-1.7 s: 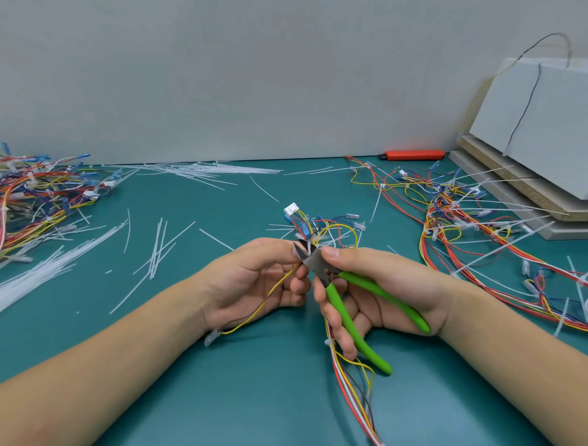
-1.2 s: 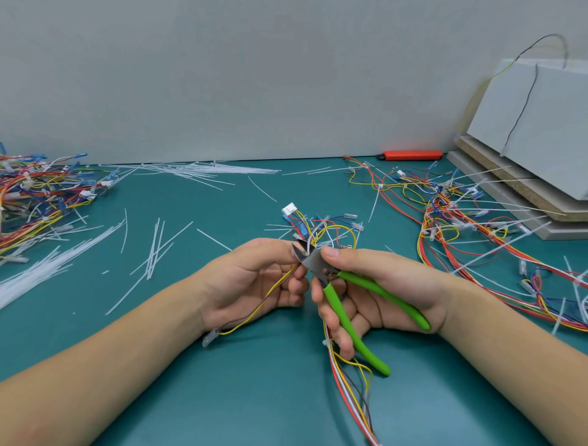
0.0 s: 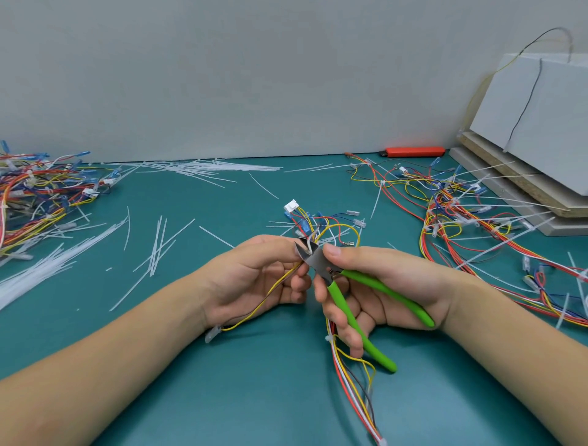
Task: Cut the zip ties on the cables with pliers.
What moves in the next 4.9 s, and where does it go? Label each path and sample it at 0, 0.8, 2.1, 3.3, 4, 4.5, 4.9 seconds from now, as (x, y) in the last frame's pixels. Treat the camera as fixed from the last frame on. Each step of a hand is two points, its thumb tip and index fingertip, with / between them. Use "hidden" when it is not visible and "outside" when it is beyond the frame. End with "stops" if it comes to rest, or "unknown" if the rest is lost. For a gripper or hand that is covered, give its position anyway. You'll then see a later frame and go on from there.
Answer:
right hand: (319, 250)/(314, 296) (324, 253)/(313, 298) (319, 244)/(327, 289) (316, 247)/(310, 295) (317, 239)/(324, 286) (318, 246)/(311, 294) (317, 242)/(319, 289)

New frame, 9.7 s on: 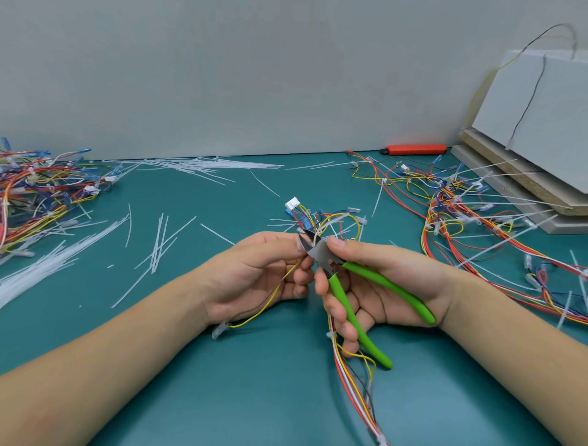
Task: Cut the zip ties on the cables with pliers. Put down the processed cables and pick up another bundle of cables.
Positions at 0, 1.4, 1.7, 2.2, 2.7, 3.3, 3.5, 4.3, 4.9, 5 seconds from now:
green-handled cutting pliers: (339, 274) (358, 241) (384, 212) (394, 210) (402, 204) (389, 223) (362, 249) (368, 277) (374, 308) (374, 308)
multicolored cable bundle: (332, 329) (331, 323) (331, 316) (331, 315) (330, 324) (226, 219) (253, 203) (236, 118) (275, 173) (277, 176)
left hand: (315, 249)/(313, 265) (302, 230)/(307, 235) (275, 197)/(279, 195) (235, 169)/(247, 198) (342, 305)/(316, 299) (255, 141)/(275, 143) (257, 108)/(272, 101) (165, 10)/outside (258, 123)/(272, 118) (261, 129)/(274, 122)
right hand: (323, 243)/(313, 293) (342, 207)/(340, 249) (366, 194)/(363, 214) (375, 200)/(373, 207) (408, 191)/(375, 191) (381, 206)/(390, 213) (356, 227)/(364, 247) (323, 242)/(302, 244) (344, 210)/(325, 205) (339, 213)/(324, 212)

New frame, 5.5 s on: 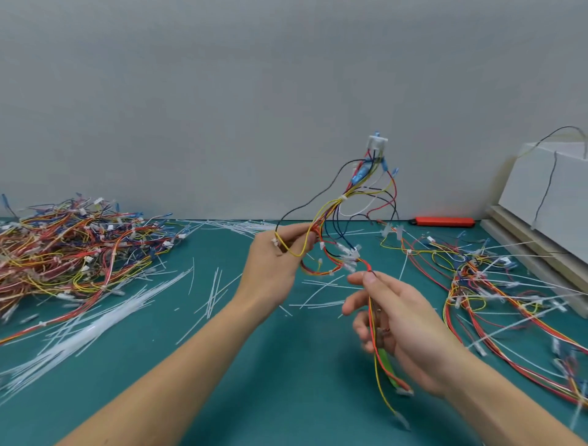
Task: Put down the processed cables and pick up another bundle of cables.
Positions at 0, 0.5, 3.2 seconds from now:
multicolored cable bundle: (312, 253) (307, 277) hidden
left hand: (311, 234)/(322, 229) (303, 234)/(313, 238) unknown

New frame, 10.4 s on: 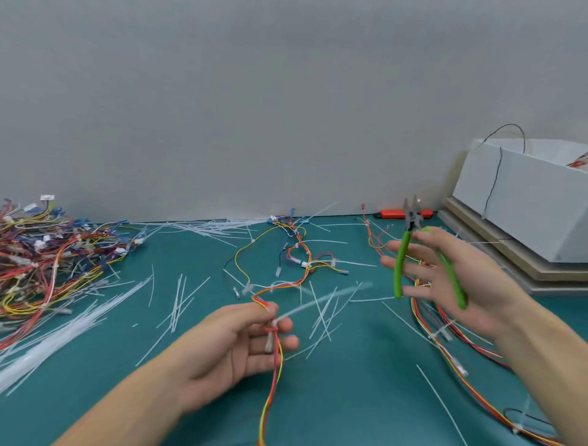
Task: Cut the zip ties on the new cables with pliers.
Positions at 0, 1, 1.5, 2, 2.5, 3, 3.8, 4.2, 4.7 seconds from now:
green-handled cutting pliers: (413, 239) (282, 301) (278, 329) (282, 334) (281, 339) (286, 341) stops
multicolored cable bundle: (271, 292) (234, 289) (241, 299) (242, 299) (244, 302) (246, 301) (246, 301) (247, 302) (249, 297)
left hand: (284, 315)/(282, 313) (255, 306)/(258, 281) (271, 318)/(274, 305) (267, 314)/(272, 309) (274, 320)/(278, 313) (277, 324)/(280, 312) (281, 327)/(279, 317) (283, 324)/(281, 317) (282, 334)/(286, 305)
right hand: (410, 234)/(410, 239) (331, 329)/(317, 308) (313, 355)/(300, 326) (312, 359)/(297, 327) (310, 360)/(296, 330) (306, 362)/(296, 336) (304, 357)/(302, 344) (307, 354)/(315, 351) (309, 354)/(317, 351)

